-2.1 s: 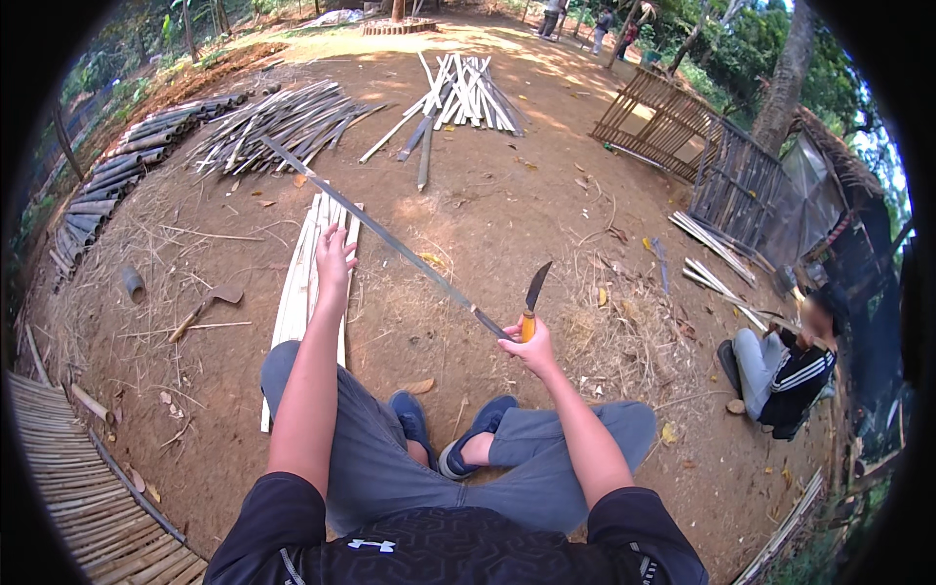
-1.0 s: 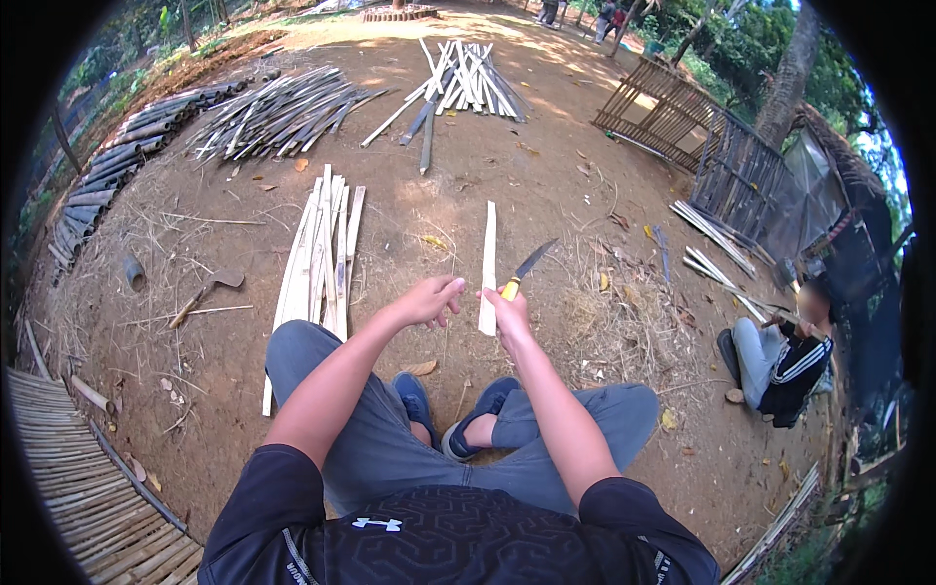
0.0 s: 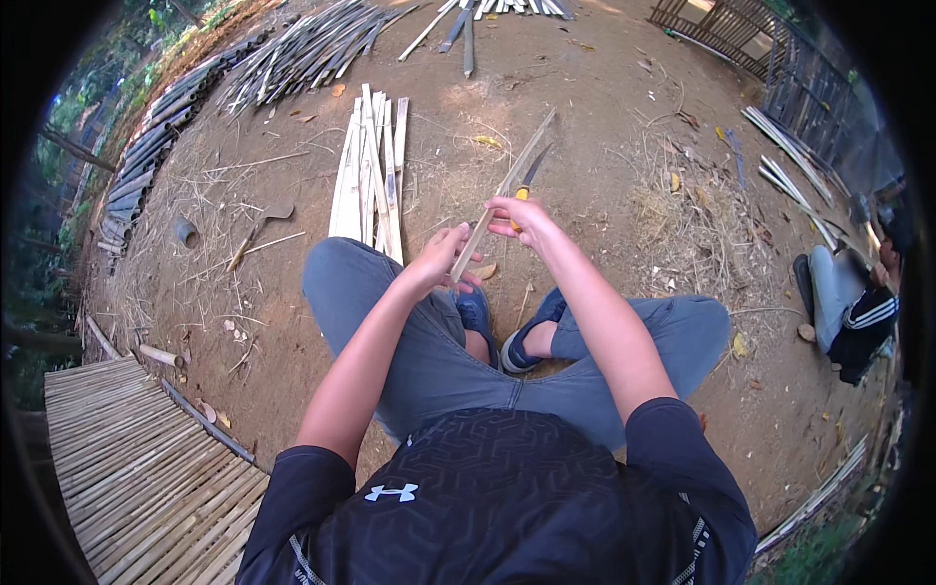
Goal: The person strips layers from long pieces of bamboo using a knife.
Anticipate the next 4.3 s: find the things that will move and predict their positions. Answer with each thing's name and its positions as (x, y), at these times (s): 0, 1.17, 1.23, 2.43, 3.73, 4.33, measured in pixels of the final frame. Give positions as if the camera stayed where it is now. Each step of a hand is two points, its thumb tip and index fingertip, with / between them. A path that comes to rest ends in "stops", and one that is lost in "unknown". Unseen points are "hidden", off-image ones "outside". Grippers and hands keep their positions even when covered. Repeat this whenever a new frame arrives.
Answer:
long flat bamboo strip: (503, 190) (515, 168) (516, 174) (497, 199) (504, 187) (505, 183)
yellow-handled knife: (526, 183) (552, 157) (549, 165) (538, 268) stops
left hand: (466, 228)/(471, 237) (458, 172)/(458, 165) (468, 184)/(472, 186) (480, 231)/(485, 238) stops
right hand: (486, 203)/(492, 202) (509, 168)/(514, 168) (508, 179)/(513, 177) unknown

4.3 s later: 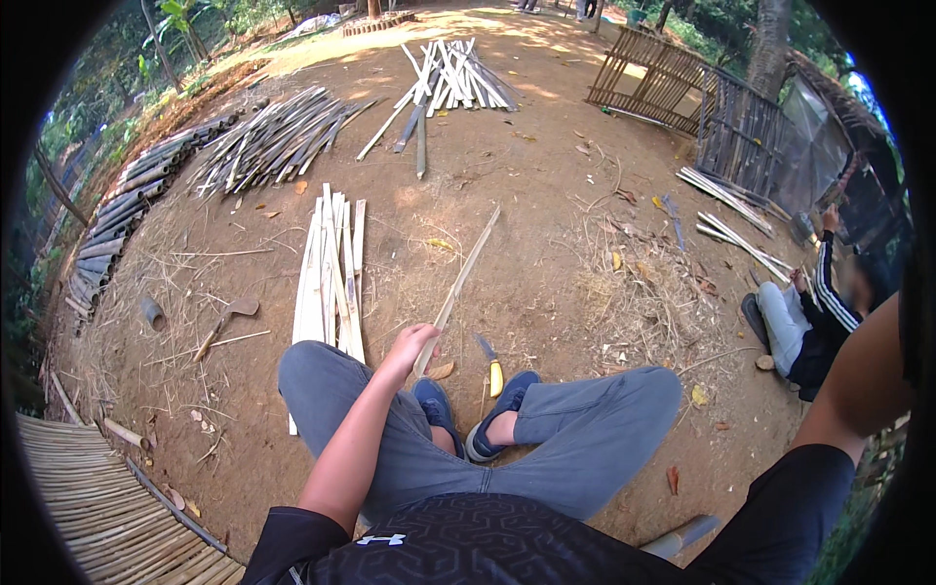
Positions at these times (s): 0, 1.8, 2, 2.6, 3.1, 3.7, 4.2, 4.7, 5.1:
long flat bamboo strip: (456, 288) (458, 289) (452, 290) (455, 292) (448, 294) (461, 303) (462, 308) stops
yellow-handled knife: (493, 363) (493, 363) (493, 363) (492, 360) (487, 361) (523, 337) (510, 302) (496, 318) (495, 322)
left hand: (436, 328)/(443, 335) (432, 331)/(437, 338) (455, 326)/(460, 333) (434, 329)/(442, 336) (430, 329)/(439, 334) (448, 342)/(452, 349) (450, 352)/(456, 354) (454, 359)/(461, 359) (453, 359)/(460, 361)
right hand: (596, 188)/(601, 150) (713, 76)/(698, 50) (564, 269)/(564, 266) (483, 389)/(499, 376) (487, 382)/(506, 371) (526, 339)/(535, 347) (520, 317)/(518, 320) (499, 327)/(506, 336) (497, 328)/(506, 343)

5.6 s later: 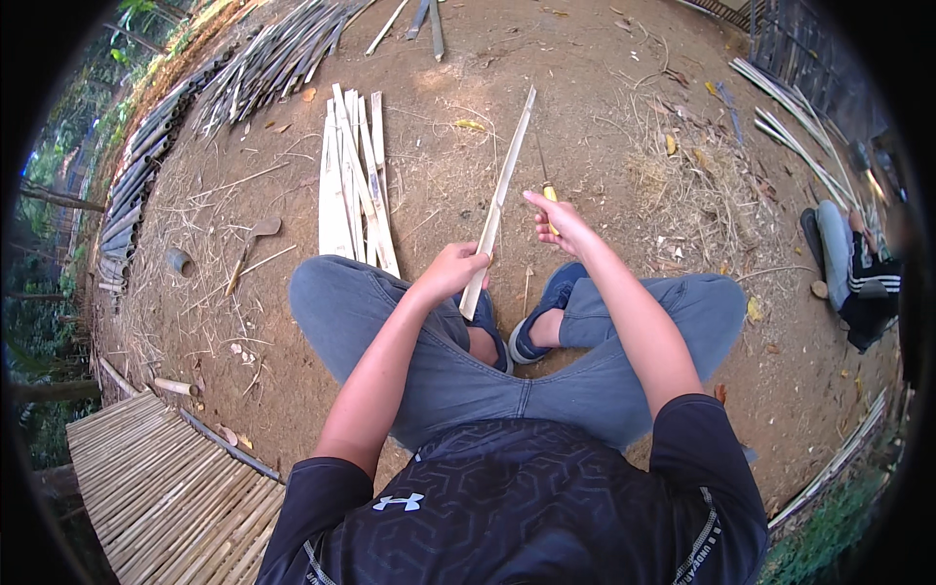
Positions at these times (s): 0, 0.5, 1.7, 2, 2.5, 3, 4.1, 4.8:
long flat bamboo strip: (497, 199) (500, 199) (362, 94) (388, 29) (383, 41) (367, 57) (399, 33) (377, 51)
yellow-handled knife: (547, 183) (531, 144) (474, 129) (491, 100) (477, 104) (425, 104) (465, 81) (437, 94)
left hand: (486, 259)/(495, 251) (479, 238)/(486, 255) (297, 34)/(306, 78) outside/(322, 8) outside/(286, 21) outside/(266, 35) outside/(305, 6) outside/(279, 30)
right hand: (528, 191)/(533, 205) (503, 166)/(503, 170) (472, 142)/(482, 153) (483, 115)/(487, 135) (474, 119)/(475, 136) (439, 120)/(443, 127) (466, 99)/(465, 108) (449, 110)/(450, 112)

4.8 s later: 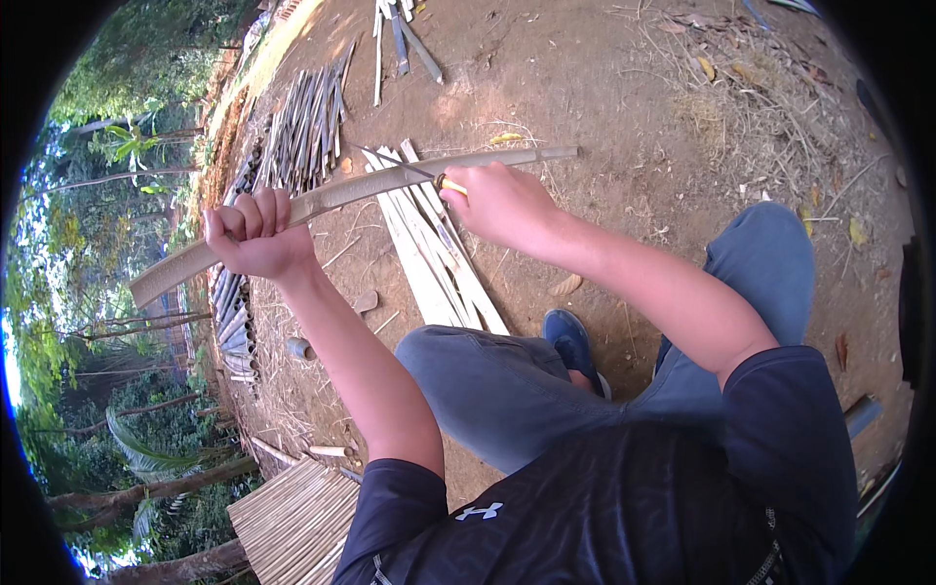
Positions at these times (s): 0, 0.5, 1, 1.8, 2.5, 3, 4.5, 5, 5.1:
long flat bamboo strip: (339, 193) (343, 198) (353, 203) (357, 207) (356, 217) (347, 222) (368, 257) stops
yellow-handled knife: (431, 177) (423, 189) (430, 191) (475, 176) (498, 186) (489, 171) (514, 185) (510, 180) (501, 188)
left hand: (208, 211)/(243, 240) (209, 219)/(242, 245) (213, 229)/(245, 255) (218, 238)/(248, 266) (226, 246)/(253, 272) (265, 236)/(291, 229) (374, 210)/(395, 239) (394, 207)/(417, 227) (391, 208)/(418, 222)
right hand: (448, 196)/(454, 189) (451, 200)/(460, 199) (466, 202)/(476, 210) (489, 194)/(495, 198) (508, 197)/(516, 203) (505, 182)/(518, 188) (525, 196)/(536, 202) (523, 190)/(532, 197) (518, 196)/(526, 200)

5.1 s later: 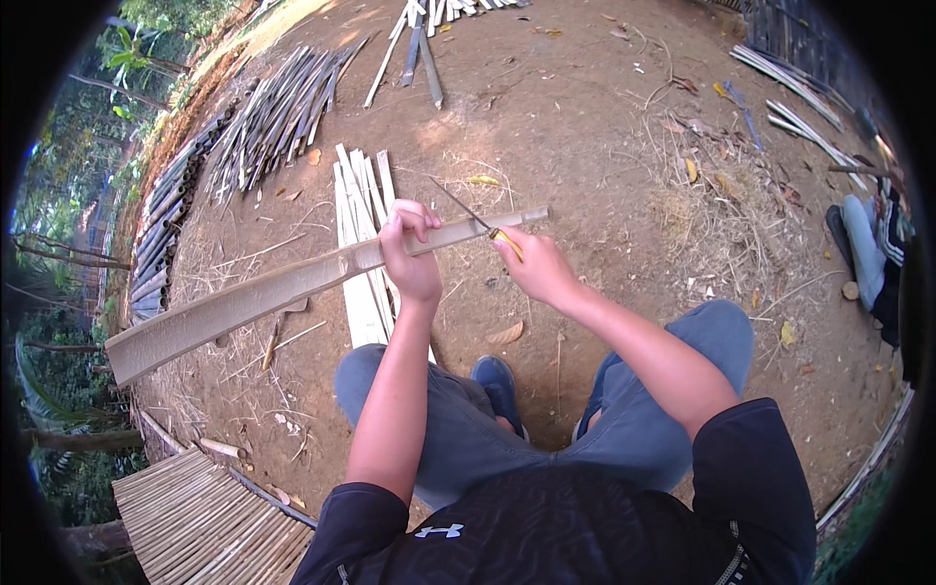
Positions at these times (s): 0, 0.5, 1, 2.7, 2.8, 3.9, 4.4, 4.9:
long flat bamboo strip: (358, 257) (337, 254) (334, 254) (349, 261) stops
yellow-handled knife: (488, 230) (513, 235) (491, 254) (503, 251) (502, 251) (528, 254) (515, 256) (527, 254)
left hand: (392, 216)/(413, 239) (359, 212)/(391, 243) (361, 216)/(374, 251) (383, 222)/(388, 264) (384, 224)/(389, 265) (384, 221)/(388, 263) stops
right hand: (503, 242)/(507, 247) (522, 246)/(529, 255) (512, 267)/(515, 266) (519, 266)/(526, 274) (523, 266)/(529, 273) (542, 267)/(546, 275) (534, 271)/(538, 276) (542, 267)/(546, 272)

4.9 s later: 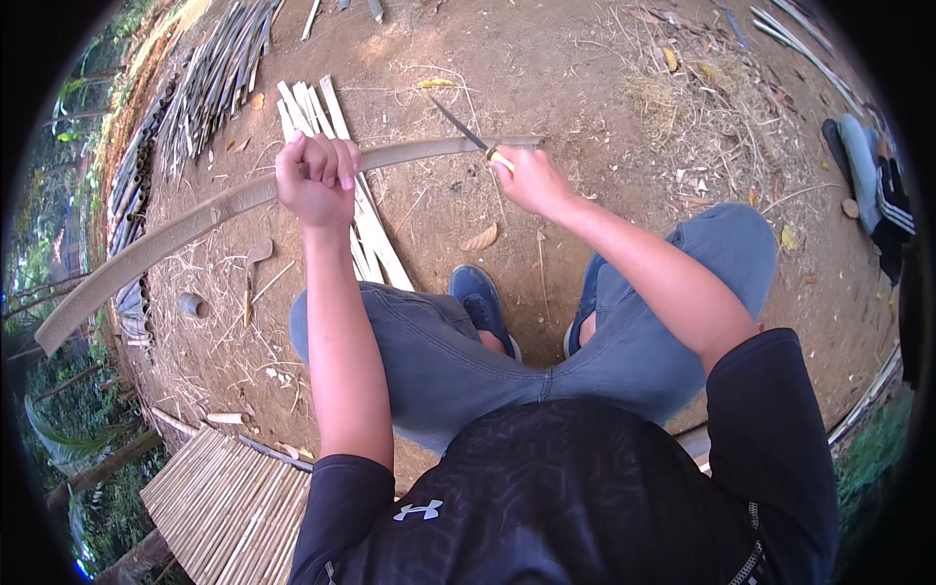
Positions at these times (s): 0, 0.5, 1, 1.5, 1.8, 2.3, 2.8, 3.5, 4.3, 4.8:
long flat bamboo strip: (263, 190) (259, 186) (261, 191) (263, 186) (255, 177) (257, 182) (255, 188) (247, 174) (261, 171) (270, 175)
yellow-handled knife: (484, 148) (478, 145) (505, 142) (525, 148) (489, 129) (457, 149) (480, 154) (489, 117) (462, 104) (472, 88)
left hand: (290, 136)/(305, 180) (285, 138)/(299, 181) (294, 143)/(310, 184) (299, 138)/(315, 179) (270, 130)/(299, 164) (250, 147)/(293, 166) (259, 146)/(290, 169) (216, 191)/(255, 161) (225, 207)/(306, 139) (236, 211)/(320, 135)
right hand: (502, 159)/(509, 165) (490, 164)/(497, 164) (510, 158)/(513, 158) (530, 165)/(536, 164) (502, 141)/(516, 150) (473, 161)/(484, 173) (489, 162)/(498, 178) (494, 125)/(496, 152) (447, 153)/(448, 130) (453, 139)/(454, 119)

